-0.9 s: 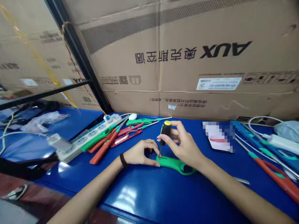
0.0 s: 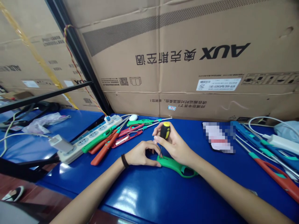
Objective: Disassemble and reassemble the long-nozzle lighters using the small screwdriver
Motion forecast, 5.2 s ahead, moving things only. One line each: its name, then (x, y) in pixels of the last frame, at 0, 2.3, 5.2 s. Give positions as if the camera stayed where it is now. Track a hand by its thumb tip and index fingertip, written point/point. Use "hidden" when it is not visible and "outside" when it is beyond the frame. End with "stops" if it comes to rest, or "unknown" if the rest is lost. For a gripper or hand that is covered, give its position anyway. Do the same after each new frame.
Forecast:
black and yellow screwdriver: (164, 135) (150, 146) (158, 144)
right hand: (156, 136)/(157, 130) (150, 142)/(150, 143) (158, 132)/(149, 142)

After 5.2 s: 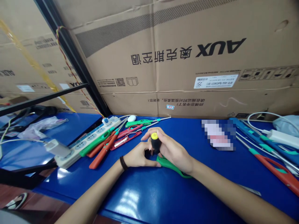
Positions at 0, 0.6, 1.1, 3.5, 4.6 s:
black and yellow screwdriver: (156, 144) (150, 149) (152, 145) (157, 142) (154, 144)
right hand: (155, 133)/(147, 143) (146, 148)/(146, 144) (148, 145)/(148, 140) (151, 140)/(151, 139) (155, 133)/(149, 138)

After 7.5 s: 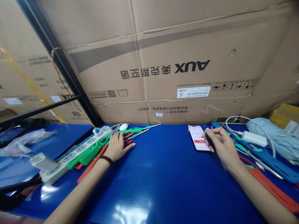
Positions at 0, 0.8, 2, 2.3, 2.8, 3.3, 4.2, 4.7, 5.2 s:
black and yellow screwdriver: (211, 143) (212, 144) (198, 161) (205, 153) (200, 149) (203, 148) (204, 151) (196, 160) (195, 161)
red lighter casing cover half: (126, 138) (149, 163) (181, 158) (181, 147) (181, 153) (175, 147) stops
red lighter casing base half: (125, 144) (138, 161) (178, 165) (179, 165) (183, 177) (184, 181) (178, 167) (178, 163) (179, 165)
clear lighter fuel tank: (119, 155) (131, 160) (171, 165) (171, 165) (174, 175) (173, 177) (169, 166) (172, 162) (172, 160)
metal lighter nozzle with wires and igniter: (139, 133) (173, 162) (195, 163) (200, 164) (210, 169) (210, 169) (211, 167) (217, 167) (217, 167)
teal lighter trigger: hidden hidden (187, 158) (189, 160) (189, 160) (189, 160) (194, 151) hidden hidden
left hand: (134, 143)/(124, 134) (157, 176)/(161, 160) (177, 182)/(169, 154) (174, 176)/(166, 158) (175, 186)/(176, 171) (172, 187)/(176, 173) (165, 172)/(174, 162) (171, 166)/(172, 161) (168, 158)/(167, 159)
right hand: (205, 130)/(209, 135) (208, 130)/(211, 135) (194, 169)/(191, 163) (193, 157)/(196, 158) (189, 153)/(191, 150) (194, 148)/(193, 145) (195, 153)/(195, 150) (187, 163)/(186, 161) (189, 163)/(186, 163)

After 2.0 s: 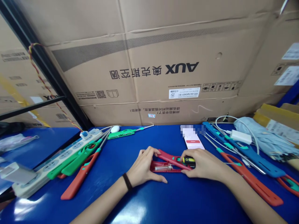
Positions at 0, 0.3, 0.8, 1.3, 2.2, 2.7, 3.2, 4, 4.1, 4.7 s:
black and yellow screwdriver: (189, 162) (196, 154) (192, 149) (194, 148) (196, 152) (187, 161) (187, 162) stops
red lighter casing cover half: (173, 160) (172, 149) (173, 155) (167, 148) stops
red lighter casing base half: (169, 168) (170, 168) (174, 180) (175, 184) (169, 169) (169, 165) (170, 168) (171, 173) stops
clear lighter fuel tank: (163, 167) (163, 168) (166, 178) (165, 180) (161, 168) (164, 164) (164, 162) (159, 153) stops
metal lighter nozzle with wires and igniter: (186, 164) (191, 164) (201, 169) (201, 169) (202, 167) (207, 167) stops
teal lighter trigger: (179, 159) (180, 161) (180, 161) (180, 161) (185, 152) hidden hidden (185, 152) stops
left hand: (169, 185)/(161, 156) (165, 179)/(158, 160) (167, 190)/(168, 173) (164, 190)/(168, 176) (157, 176)/(166, 164) (162, 168)/(164, 163) (160, 160)/(159, 162) (162, 170)/(162, 169) (162, 173)/(161, 170) (157, 162)/(157, 163)
right hand: (186, 170)/(183, 164) (185, 158)/(188, 159) (181, 154)/(183, 151) (186, 148)/(185, 146) (187, 154)/(187, 151) (179, 164)/(178, 162) (181, 164)/(178, 164) (178, 166)/(178, 166) stops

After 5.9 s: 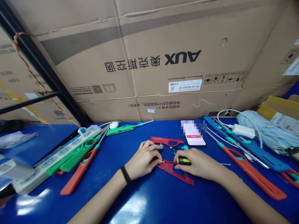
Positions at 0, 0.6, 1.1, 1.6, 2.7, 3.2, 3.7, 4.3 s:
black and yellow screwdriver: (185, 161) (186, 161) (190, 153) (191, 159) (195, 151) (200, 151) (193, 151) (185, 161)
red lighter casing base half: (173, 170) (173, 170) (173, 170) (178, 179) stops
metal lighter nozzle with wires and igniter: (206, 162) (206, 162) (202, 161) (200, 166) (208, 170) stops
teal lighter trigger: (185, 147) (185, 147) hidden hidden hidden (188, 153) (180, 152) (168, 159)
left hand: (161, 161)/(162, 163) (148, 146)/(148, 147) (166, 172)/(165, 157) (159, 156)/(159, 153) (156, 153)/(158, 151) (148, 143)/(154, 141) (151, 146)/(155, 144) (165, 163)/(169, 155)
right hand: (177, 167)/(177, 166) (177, 164)/(178, 165) (183, 157)/(183, 152) (189, 167)/(188, 166) (186, 153)/(185, 154) (192, 155)/(195, 155) (185, 154)/(186, 156) (174, 163)/(171, 160)

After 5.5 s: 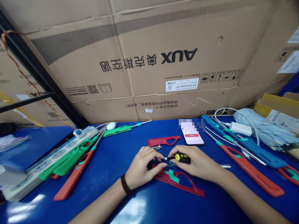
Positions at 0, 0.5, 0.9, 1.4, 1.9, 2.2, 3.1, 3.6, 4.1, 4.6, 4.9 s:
black and yellow screwdriver: (184, 159) (184, 160) (186, 159) (183, 164) (188, 158) (190, 158) (190, 155) (189, 155) (188, 157) (185, 164) (184, 166)
metal lighter nozzle with wires and igniter: (220, 166) (219, 166) (218, 164) (220, 167) (180, 167) (182, 169) (194, 171) (199, 175) (196, 176) (222, 173) (225, 173)
teal lighter trigger: (172, 176) (172, 176) (172, 176) (171, 169) (176, 162) (177, 164) (175, 165) (176, 164) (176, 167) stops
left hand: (166, 165)/(165, 160) (164, 163)/(168, 160) (163, 161)/(169, 158) (162, 161)/(172, 157) (165, 163)/(170, 158) (164, 160)/(170, 156) (162, 164)/(174, 156) (164, 163)/(169, 160) (166, 164)/(168, 163) (165, 165)/(168, 165) (168, 172)/(169, 168)
right hand: (175, 161)/(170, 158) (175, 167)/(170, 158) (174, 169)/(176, 163) (173, 173)/(174, 170) (179, 166)/(176, 161) (179, 166)/(176, 157) (177, 165)/(179, 162) (177, 166)/(179, 163) (174, 163)/(173, 163) (176, 168)/(170, 164) (177, 170)/(172, 168)

